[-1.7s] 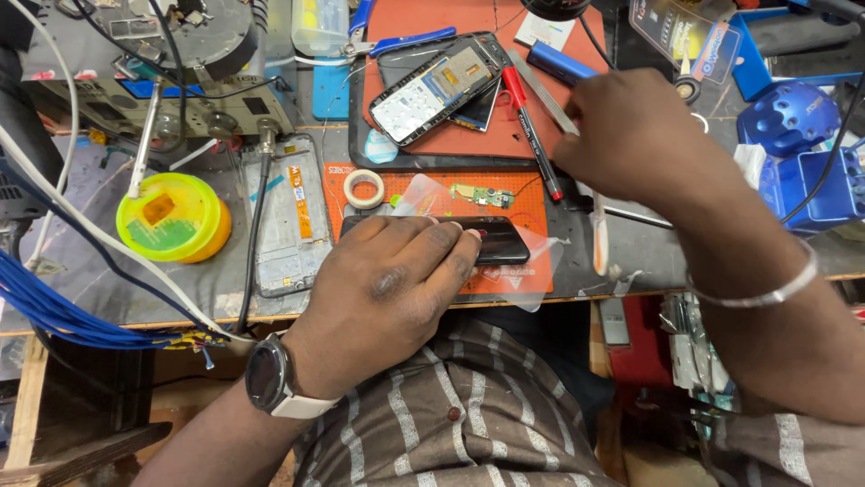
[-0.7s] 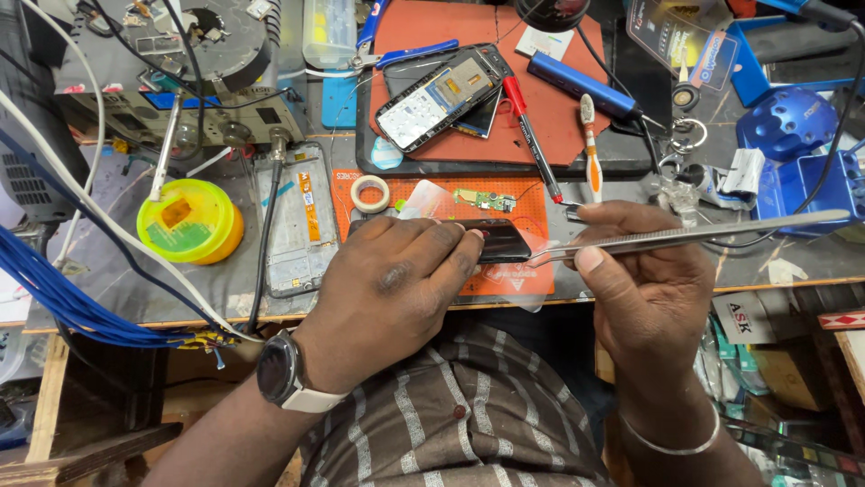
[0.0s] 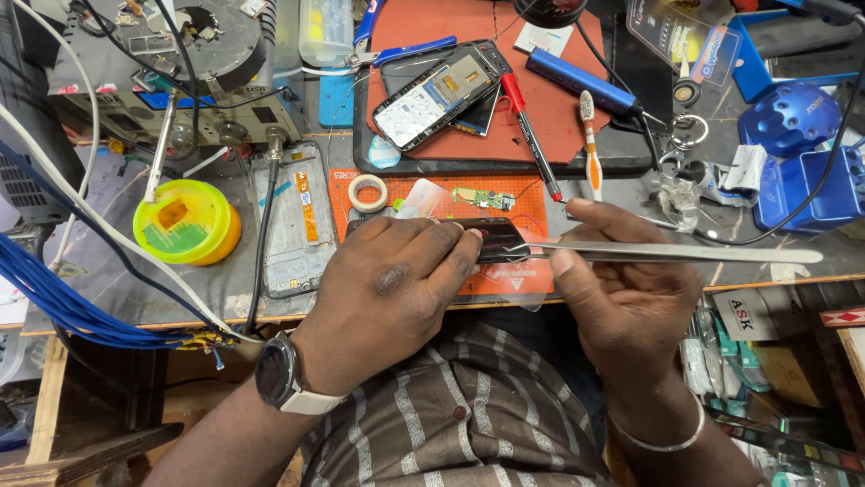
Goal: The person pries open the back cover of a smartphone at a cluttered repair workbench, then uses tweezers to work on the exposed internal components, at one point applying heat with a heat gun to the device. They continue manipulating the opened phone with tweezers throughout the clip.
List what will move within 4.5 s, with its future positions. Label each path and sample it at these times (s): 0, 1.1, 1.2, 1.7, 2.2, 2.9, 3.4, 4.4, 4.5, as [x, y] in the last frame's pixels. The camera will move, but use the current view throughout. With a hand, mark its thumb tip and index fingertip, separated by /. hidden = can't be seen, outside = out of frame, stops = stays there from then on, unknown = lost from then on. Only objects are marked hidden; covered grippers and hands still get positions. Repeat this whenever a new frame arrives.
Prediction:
long metal tweezers: [665, 253] [690, 301] [701, 283] [656, 278] [652, 285] [658, 278] [631, 320] [639, 238] [637, 238]
right hand: [564, 257]/[579, 211] [583, 257]/[610, 235] [594, 255]/[620, 236] [556, 271]/[582, 240] [554, 274]/[580, 246] [560, 268]/[583, 240] [540, 269]/[562, 242] [567, 252]/[574, 225] [568, 253]/[573, 227]

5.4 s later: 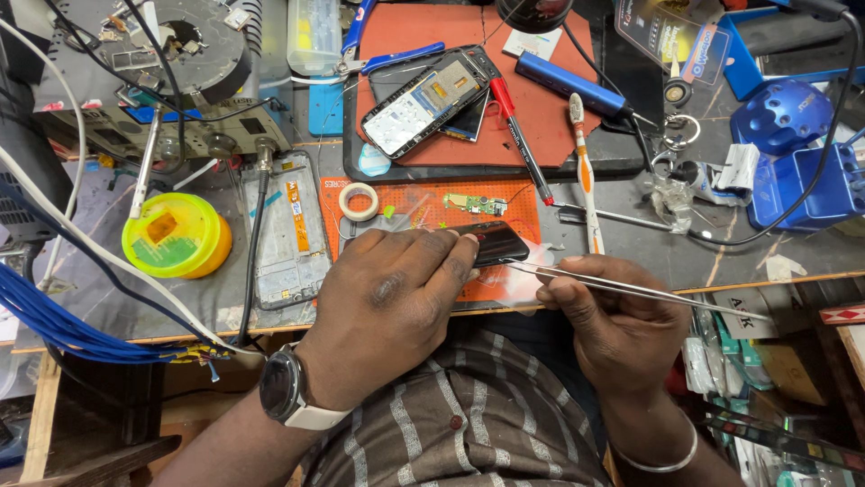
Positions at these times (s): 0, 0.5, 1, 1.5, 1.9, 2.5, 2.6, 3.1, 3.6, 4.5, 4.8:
long metal tweezers: [638, 291] [632, 279] [598, 307] [594, 352] [593, 349] [610, 325] [620, 309] [585, 290] [573, 279] [573, 279] [566, 281]
left hand: [448, 280]/[468, 240] [449, 280]/[469, 243] [447, 281]/[471, 238] [458, 284]/[471, 234] [454, 287]/[470, 235] [453, 285]/[472, 234] [453, 285]/[472, 237] [460, 273]/[472, 235] [457, 268]/[465, 235] [452, 253]/[467, 236] [461, 253]/[460, 242]
right hand: [563, 285]/[573, 264] [572, 275]/[564, 264] [560, 296]/[575, 282] [540, 311]/[548, 291] [540, 306]/[547, 288] [549, 291]/[544, 276] [565, 281]/[555, 270] [537, 251]/[542, 237] [537, 245]/[531, 234] [530, 250]/[526, 237] [530, 249]/[525, 236]

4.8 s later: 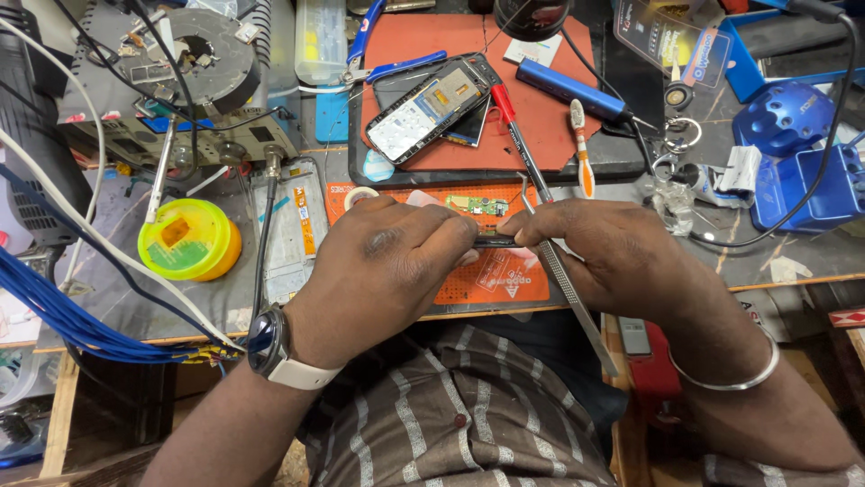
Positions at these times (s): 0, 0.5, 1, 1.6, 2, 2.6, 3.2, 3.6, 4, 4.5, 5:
long metal tweezers: [565, 281] [553, 287] [578, 282] [562, 262] [553, 277] [555, 277] [557, 274] [557, 272] [558, 274] [541, 261] [535, 282]
black smartphone back cover: [449, 241] [449, 242] [446, 241] [449, 222] [440, 238] [437, 236] [431, 249] [429, 245] [437, 250] [435, 232] [431, 222]
smartphone body with yellow-labelled battery: [449, 243] [449, 245] [446, 244] [449, 225] [440, 241] [438, 239] [431, 252] [430, 248] [437, 253] [436, 322] [424, 321]
left hand: [461, 255]/[460, 244] [453, 258]/[467, 242] [453, 262]/[467, 248] [451, 250]/[464, 225] [454, 262]/[460, 240] [463, 273]/[477, 238] [380, 245]/[376, 224] [390, 273]/[386, 261] [390, 275]/[398, 255] [425, 251]/[430, 227] [415, 250]/[420, 228]
right hand: [529, 250]/[524, 238] [543, 257]/[522, 237] [535, 260]/[523, 241] [527, 235]/[521, 221] [518, 250]/[521, 238] [514, 253]/[525, 236] [521, 252]/[526, 233] [524, 241]/[528, 230] [521, 250]/[531, 239] [511, 231]/[523, 222] [520, 238]/[549, 220]

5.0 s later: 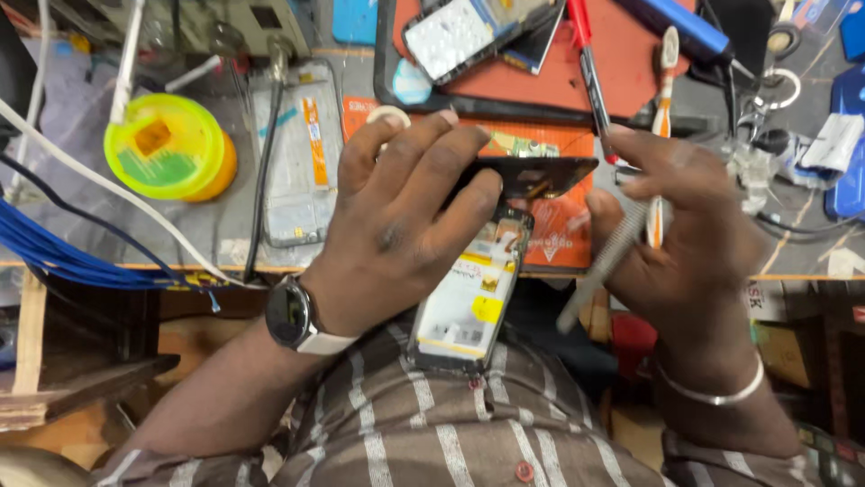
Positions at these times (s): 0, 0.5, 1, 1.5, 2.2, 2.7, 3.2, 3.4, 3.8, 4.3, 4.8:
long metal tweezers: [604, 261] [563, 348] [559, 336] [725, 403] [645, 379] [629, 376] [594, 398] [607, 393] [603, 383] [612, 377] [647, 349]
black smartphone back cover: [493, 176] [489, 192] [462, 229] [474, 232] [474, 210] [476, 211] [475, 207] [471, 202] stops
smartphone body with yellow-labelled battery: [472, 292] [463, 299] [450, 316] [448, 287] [446, 280] stops
left hand: [469, 207]/[480, 181] [472, 220]/[480, 198] [406, 350]/[458, 281] [346, 306]/[440, 267] [386, 287]/[434, 256] [393, 290]/[439, 258] [385, 287]/[439, 254] [381, 286]/[437, 251] [383, 286]/[439, 251] [395, 290]/[441, 250] [386, 287]/[442, 252]
right hand: [592, 207]/[641, 192] [492, 358]/[475, 361] [472, 332]/[446, 338] [678, 342]/[674, 285] [572, 322]/[577, 295] [560, 321]/[568, 287] [550, 309]/[564, 294] [563, 303]/[580, 286] [550, 308]/[566, 280] [555, 306]/[565, 279] [572, 283]/[559, 272]

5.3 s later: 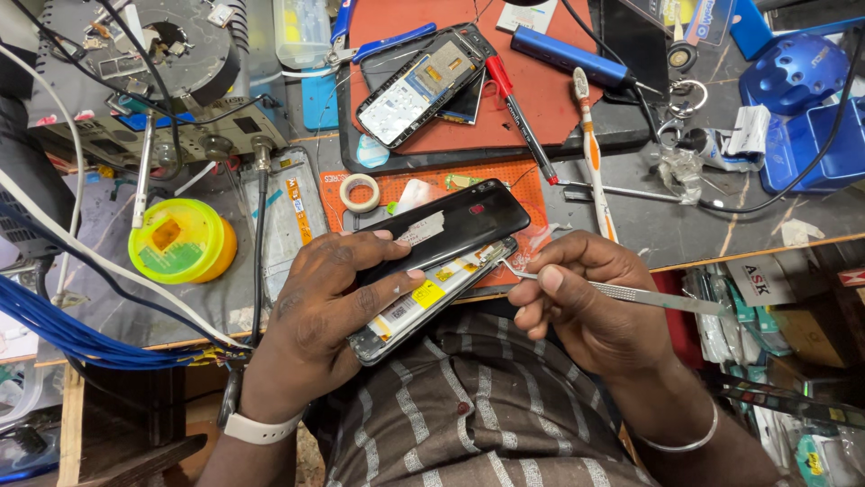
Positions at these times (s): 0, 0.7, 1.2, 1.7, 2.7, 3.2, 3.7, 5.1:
long metal tweezers: [615, 291] [619, 321] [618, 318] [602, 291] [598, 362] [557, 379] [535, 389] [543, 281]
left hand: [374, 319]/[418, 275] [388, 320]/[417, 275] [393, 320]/[420, 275] [400, 323]/[420, 274] [397, 323]/[420, 274] [387, 318]/[421, 273] [400, 322]/[425, 274] [386, 319]/[417, 273]
right hand: [559, 271]/[543, 264] [555, 295]/[539, 273] [551, 286]/[535, 273] [554, 281]/[526, 279] [527, 313]/[521, 288] [513, 308]/[516, 288] [512, 316]/[514, 289] [515, 259]/[510, 242]

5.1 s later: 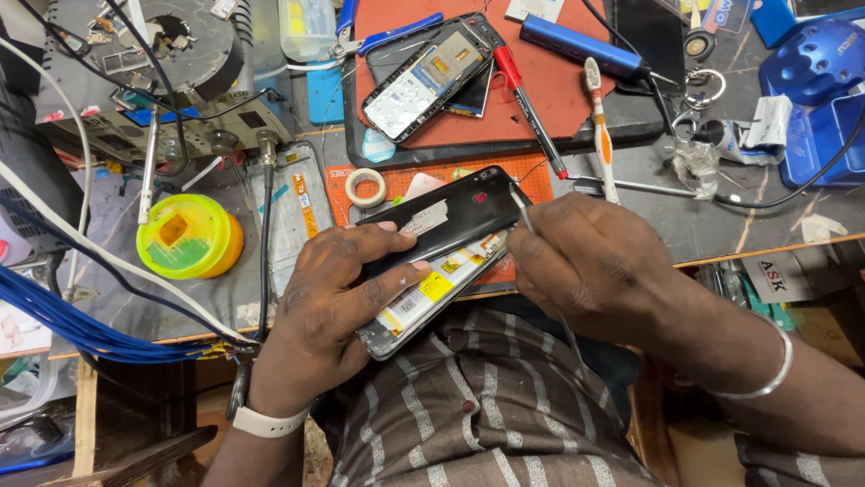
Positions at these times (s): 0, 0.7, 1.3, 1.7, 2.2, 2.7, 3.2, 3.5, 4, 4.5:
long metal tweezers: [551, 277] [560, 285] [545, 265] [581, 244] [564, 281] [669, 314] [651, 295] [665, 298] [653, 264] [649, 268]
right hand: [523, 255]/[518, 237] [525, 250]/[509, 230] [526, 248]/[517, 232] [545, 220]/[547, 197] [522, 251]/[514, 225] [589, 261]/[594, 233] [601, 281]/[600, 250] [603, 284]/[594, 254] [603, 274]/[610, 255] [606, 274]/[612, 248]

